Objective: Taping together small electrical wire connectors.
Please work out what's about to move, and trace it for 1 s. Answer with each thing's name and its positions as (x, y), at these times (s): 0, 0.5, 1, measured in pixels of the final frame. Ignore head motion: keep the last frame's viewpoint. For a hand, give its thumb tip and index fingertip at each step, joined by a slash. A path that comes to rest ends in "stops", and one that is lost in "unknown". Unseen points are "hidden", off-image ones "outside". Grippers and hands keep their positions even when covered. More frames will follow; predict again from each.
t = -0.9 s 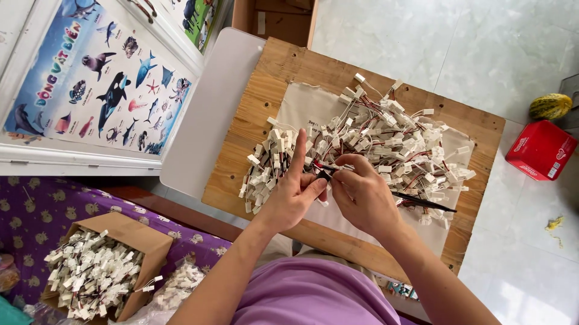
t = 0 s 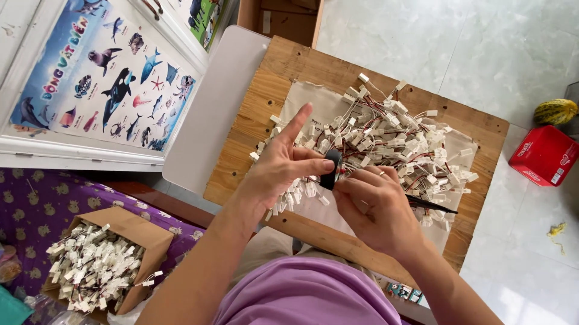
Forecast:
black electrical tape roll: (331, 169) (338, 191) (336, 199)
small bundle of wires with white connectors: (346, 172) (356, 192) (356, 192)
left hand: (328, 167)/(309, 107) (323, 178)/(292, 129) (326, 221)/(308, 176)
right hand: (336, 196)/(335, 191) (361, 193)/(352, 191) (360, 192)/(349, 188)

